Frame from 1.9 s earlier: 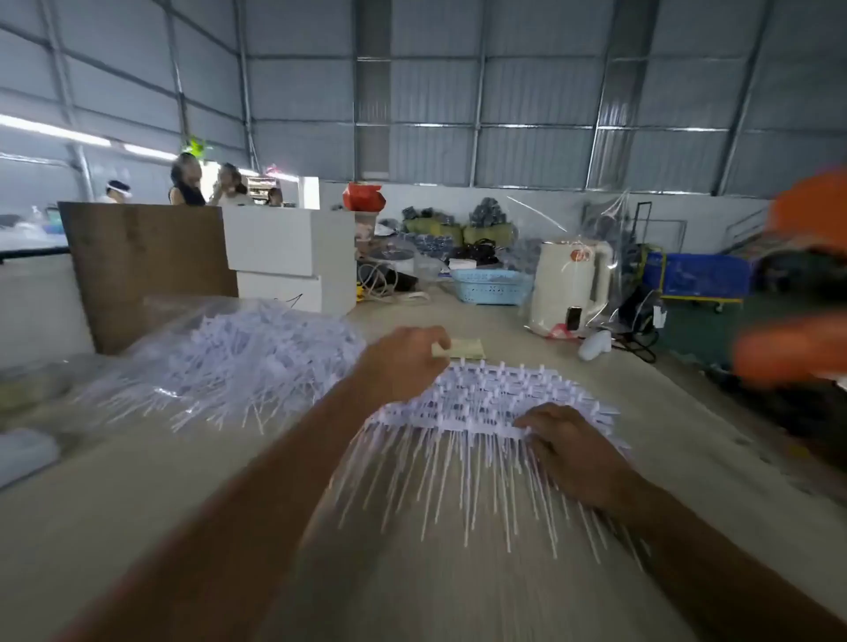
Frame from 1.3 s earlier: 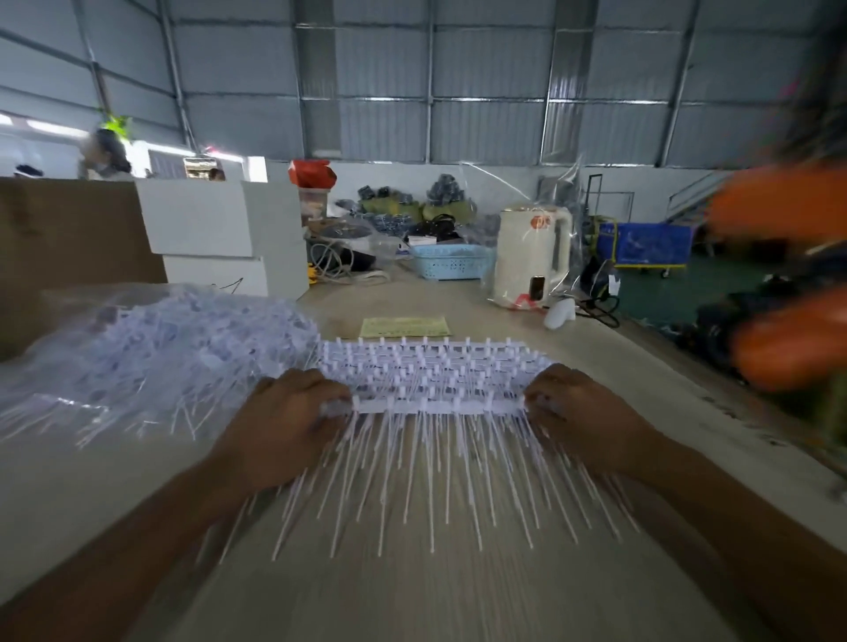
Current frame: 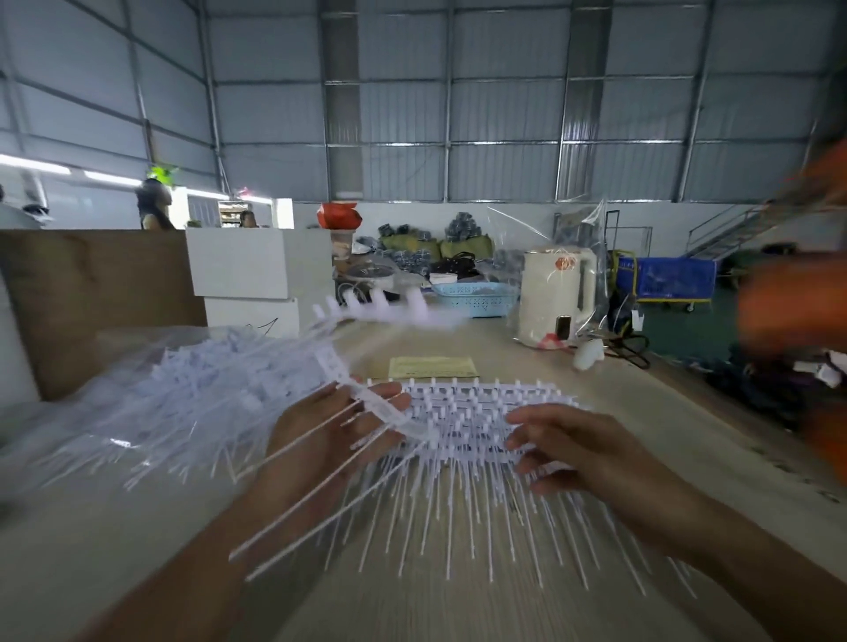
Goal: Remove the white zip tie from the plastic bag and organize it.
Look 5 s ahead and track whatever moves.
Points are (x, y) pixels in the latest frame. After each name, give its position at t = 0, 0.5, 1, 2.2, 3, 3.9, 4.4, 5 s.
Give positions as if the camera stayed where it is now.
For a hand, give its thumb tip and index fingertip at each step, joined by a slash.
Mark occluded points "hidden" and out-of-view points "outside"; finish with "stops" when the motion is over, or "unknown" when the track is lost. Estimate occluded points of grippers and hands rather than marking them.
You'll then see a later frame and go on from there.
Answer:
strip of joined white zip ties: hidden (420, 401) (483, 435) (427, 452) (427, 439) (436, 454) (426, 459) (426, 447)
right hand: (534, 427)/(506, 419) (502, 449)/(494, 452) (583, 421)/(577, 429) (557, 444)/(557, 453) (552, 402)/(550, 414) (559, 416)/(546, 415) (574, 407)/(560, 396) (567, 397)/(539, 425)

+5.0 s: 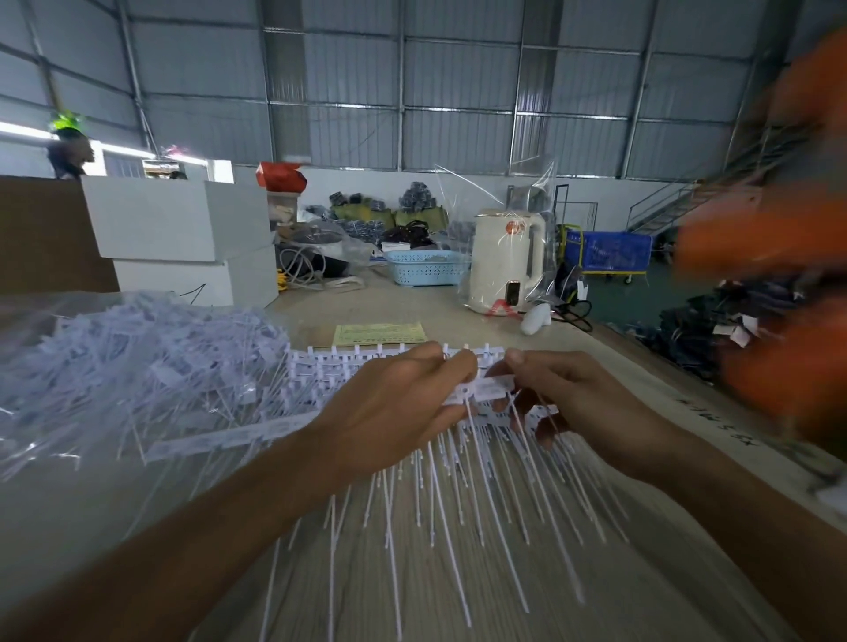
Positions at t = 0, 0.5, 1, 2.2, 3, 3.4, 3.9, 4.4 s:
strip of joined white zip ties: (364, 410) (369, 396) (365, 406) (341, 398) (355, 417) (353, 422) (353, 416) (358, 416)
bunch of single white zip ties: hidden hidden hidden hidden (518, 343) (499, 367) (512, 330) (506, 324)
left hand: (459, 407)/(466, 372) (466, 385)/(460, 372) (464, 390)/(457, 399) (442, 403)/(437, 415) (468, 406)/(479, 374) (469, 396)/(462, 390) (482, 384)/(491, 342) (482, 390)/(469, 366)
right hand: (511, 350)/(482, 382) (495, 374)/(496, 389) (491, 383)/(502, 387) (522, 396)/(512, 394) (523, 374)/(516, 358) (499, 390)/(490, 346) (527, 339)/(530, 385) (485, 359)/(486, 397)

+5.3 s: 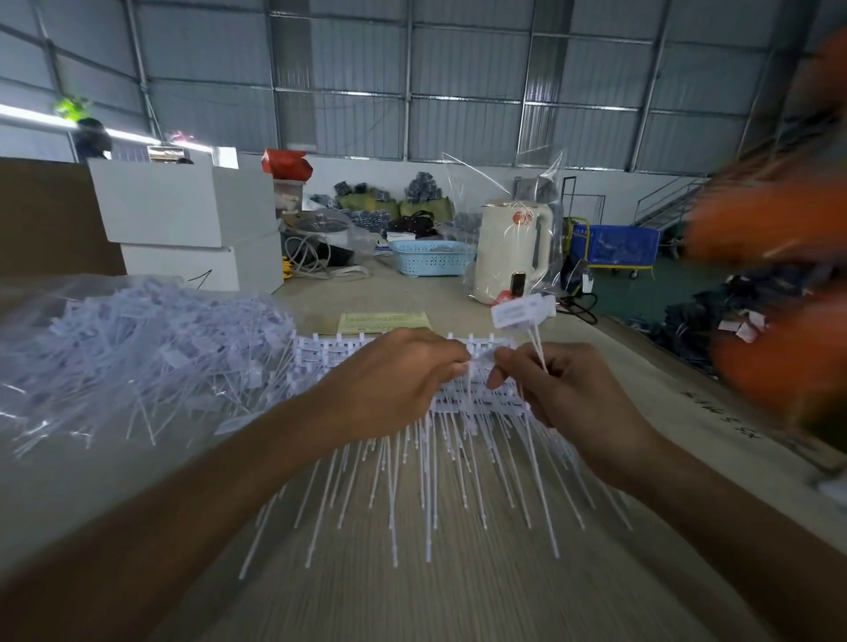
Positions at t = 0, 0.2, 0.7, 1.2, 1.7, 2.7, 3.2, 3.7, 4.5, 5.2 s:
strip of joined white zip ties: (371, 390) (371, 390) (378, 383) (401, 388) (355, 332) (411, 429) (394, 426) (369, 385) (339, 351) (381, 392)
bunch of single white zip ties: (523, 314) (507, 331) (515, 323) (525, 315) (513, 389) (529, 325) (533, 323) (500, 330) (494, 347) (499, 322)
left hand: (460, 363)/(450, 379) (463, 367)/(457, 385) (475, 370)/(480, 355) (479, 403)/(470, 402) (482, 421)/(452, 427) (454, 388)/(473, 342) (458, 432)/(458, 423) (465, 377)/(454, 373) (472, 391)/(472, 373) (463, 369)/(478, 386)
right hand: (500, 347)/(493, 389) (503, 357)/(505, 398) (513, 346)/(528, 386) (526, 346)/(531, 377) (538, 367)/(532, 377) (504, 352)/(543, 373) (525, 343)/(500, 368) (480, 367)/(493, 390) (484, 374)/(500, 421) (479, 350)/(482, 405)

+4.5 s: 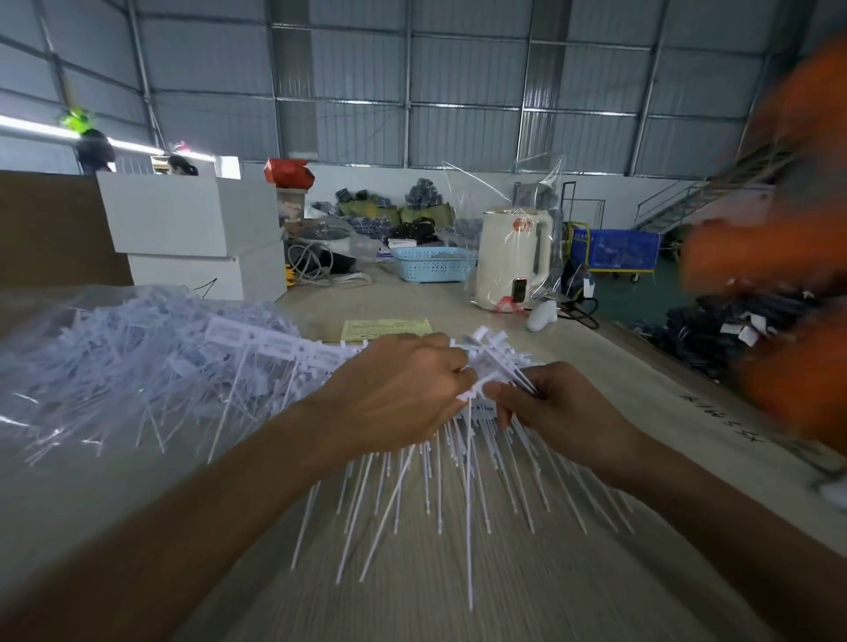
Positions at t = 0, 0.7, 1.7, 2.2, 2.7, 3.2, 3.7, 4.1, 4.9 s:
strip of joined white zip ties: (344, 359) (386, 400) (394, 393) (393, 394) (389, 326) (353, 312) (393, 369) (365, 396) (355, 425)
bunch of single white zip ties: (496, 353) (501, 330) (519, 328) (526, 318) (487, 351) (538, 319) (555, 297) (580, 315) (537, 325)
left hand: (475, 397)/(475, 380) (466, 376)/(481, 392) (472, 375)/(471, 382) (478, 389)/(453, 397) (448, 394)/(443, 405) (415, 397)/(433, 393) (451, 358)/(464, 332) (414, 391)/(417, 369) (424, 419)/(425, 389)
right hand: (487, 380)/(504, 427) (482, 358)/(485, 412) (487, 360)/(504, 410) (498, 359)/(532, 401) (479, 383)/(495, 419) (539, 338)/(540, 373) (543, 319)/(512, 352) (503, 360)/(487, 383) (502, 327)/(493, 347)

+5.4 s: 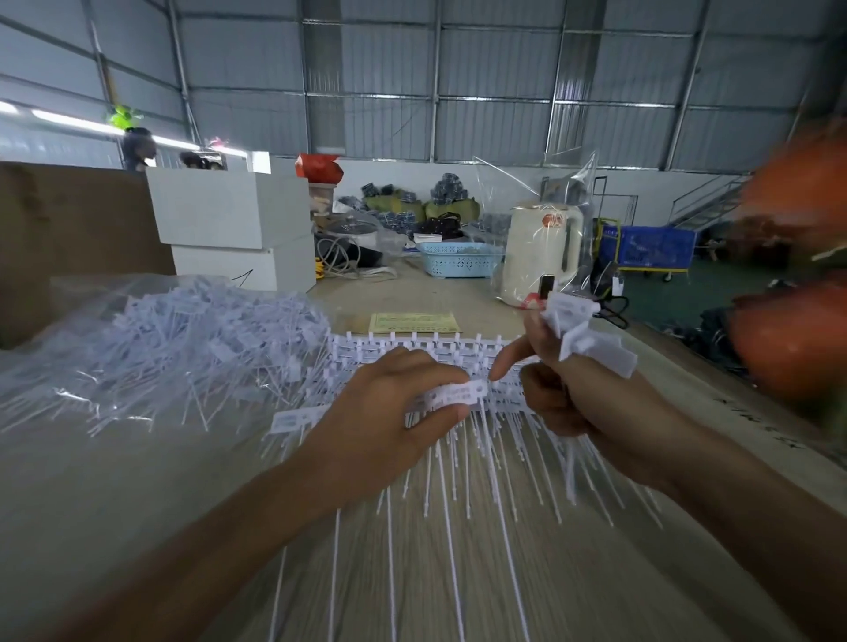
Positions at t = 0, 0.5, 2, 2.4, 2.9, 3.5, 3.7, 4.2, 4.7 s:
strip of joined white zip ties: (397, 402) (406, 393) (403, 386) (402, 397) (405, 401) (415, 402) (416, 407) (437, 399) (435, 424)
bunch of single white zip ties: (582, 334) (545, 352) (639, 306) (561, 336) (537, 360) (537, 363) (527, 376) (546, 365) (539, 383)
left hand: (467, 403)/(467, 372) (485, 391)/(480, 356) (470, 388)/(475, 362) (457, 392)/(474, 356) (479, 407)/(470, 378) (452, 398)/(455, 393) (443, 404)/(449, 408) (461, 393)/(469, 389) (454, 408)/(470, 419)
right hand: (525, 321)/(497, 376) (490, 358)/(518, 396) (596, 312)/(601, 343) (518, 352)/(543, 382) (473, 370)/(518, 429) (482, 372)/(501, 417) (484, 388)/(512, 425) (487, 392)/(493, 407) (527, 379)/(532, 415)

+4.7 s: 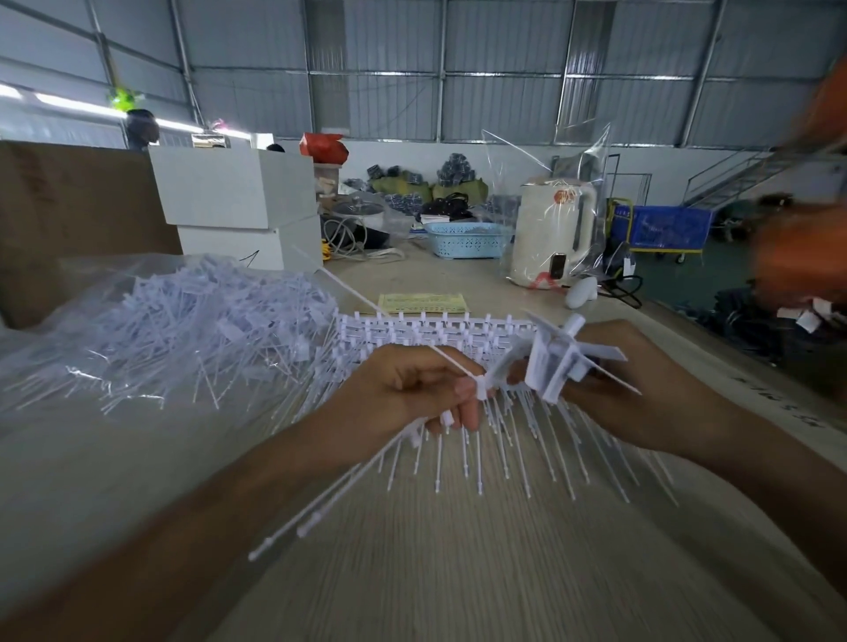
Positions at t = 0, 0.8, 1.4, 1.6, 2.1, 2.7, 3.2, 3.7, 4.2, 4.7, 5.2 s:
strip of joined white zip ties: (447, 400) (445, 372) (456, 382) (452, 383) (451, 368) (465, 382) (468, 392) (457, 417) (457, 378) (449, 368) (473, 369)
bunch of single white zip ties: (556, 357) (606, 291) (594, 304) (554, 336) (562, 332) (571, 334) (542, 368) (617, 308) (619, 302) (608, 313) (584, 311)
left hand: (467, 383)/(483, 394) (469, 382)/(474, 353) (493, 397)/(479, 365) (503, 395)/(477, 367) (458, 364)/(465, 347) (476, 384)/(492, 360) (473, 403)/(482, 380) (449, 420)/(468, 409) (455, 384)/(479, 350) (451, 378)/(469, 343) (480, 384)/(476, 342)
right hand: (544, 352)/(548, 391) (552, 291)/(524, 307) (525, 317)/(512, 351) (488, 360)/(533, 397) (502, 351)/(547, 393) (512, 361)/(550, 404) (526, 382)/(552, 415) (590, 333)/(585, 346) (566, 331)/(558, 330) (549, 313)/(520, 329) (532, 312)/(516, 348)

